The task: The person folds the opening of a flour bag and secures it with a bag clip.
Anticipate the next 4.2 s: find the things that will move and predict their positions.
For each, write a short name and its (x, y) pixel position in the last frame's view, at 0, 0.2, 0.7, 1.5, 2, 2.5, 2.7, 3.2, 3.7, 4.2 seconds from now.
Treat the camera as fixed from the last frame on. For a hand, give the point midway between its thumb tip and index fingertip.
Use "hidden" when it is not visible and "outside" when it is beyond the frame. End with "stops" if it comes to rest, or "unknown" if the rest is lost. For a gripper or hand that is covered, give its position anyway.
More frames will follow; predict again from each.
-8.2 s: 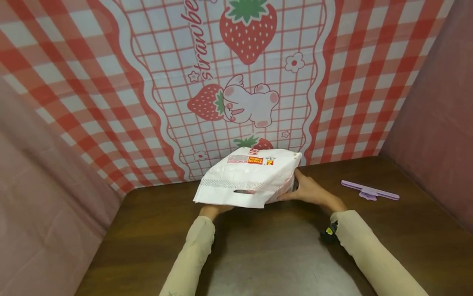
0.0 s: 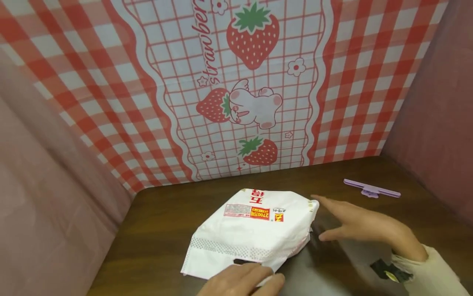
white flour bag with red print: (255, 230) (254, 228) (252, 228) (252, 229) (251, 227) (249, 228) (251, 228) (254, 226) (252, 221) (255, 206)
left hand: (287, 285) (279, 268) (265, 257) (259, 265) (248, 257) (223, 254) (216, 250) (204, 229) (191, 213) (191, 190)
right hand: (316, 214) (325, 208) (283, 251) (280, 259) (277, 262) (277, 256) (278, 245) (276, 210) (276, 184) (285, 162)

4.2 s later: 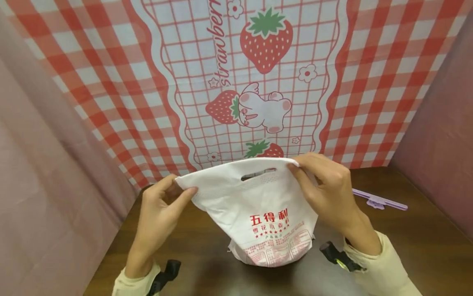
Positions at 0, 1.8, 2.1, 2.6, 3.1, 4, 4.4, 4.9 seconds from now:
white flour bag with red print: (262, 210) (269, 210) (273, 212) (281, 212) (288, 216) (284, 219) stops
left hand: (198, 190) (209, 176) (228, 185) (267, 189) (297, 172) (285, 186) stops
right hand: (294, 167) (313, 185) (315, 184) (318, 184) (317, 186) (311, 197) (312, 196) (316, 199)

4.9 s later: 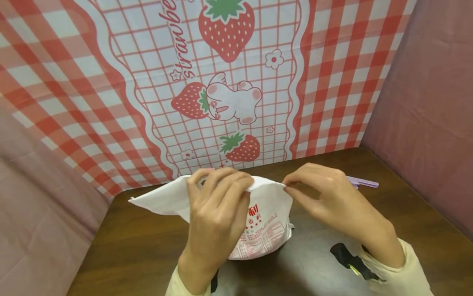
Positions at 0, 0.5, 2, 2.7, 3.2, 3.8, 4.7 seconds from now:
white flour bag with red print: (254, 215) (253, 215) (248, 216) stops
left hand: (253, 182) (253, 181) (247, 180) (243, 192) (240, 201) (239, 207) (239, 191)
right hand: (288, 190) (293, 187) (293, 191) (297, 193) (294, 196) stops

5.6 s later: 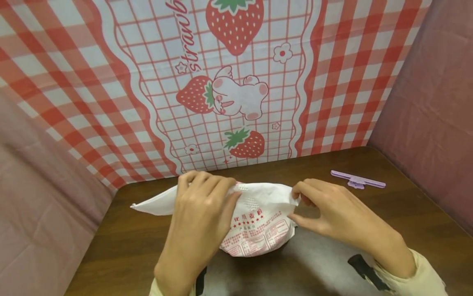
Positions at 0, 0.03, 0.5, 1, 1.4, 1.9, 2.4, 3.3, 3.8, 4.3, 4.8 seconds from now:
white flour bag with red print: (248, 217) (247, 217) (248, 218) (252, 218) (248, 216) (241, 216) (237, 215) (242, 216) (247, 215) stops
left hand: (244, 187) (244, 187) (243, 189) (249, 192) (239, 193) (235, 191) (234, 191) (239, 192) (238, 195) (239, 206) (239, 207)
right hand: (297, 207) (296, 209) (288, 189) (284, 196) (286, 196) (279, 195) (258, 191) (257, 191) (255, 193) (253, 196) (250, 198)

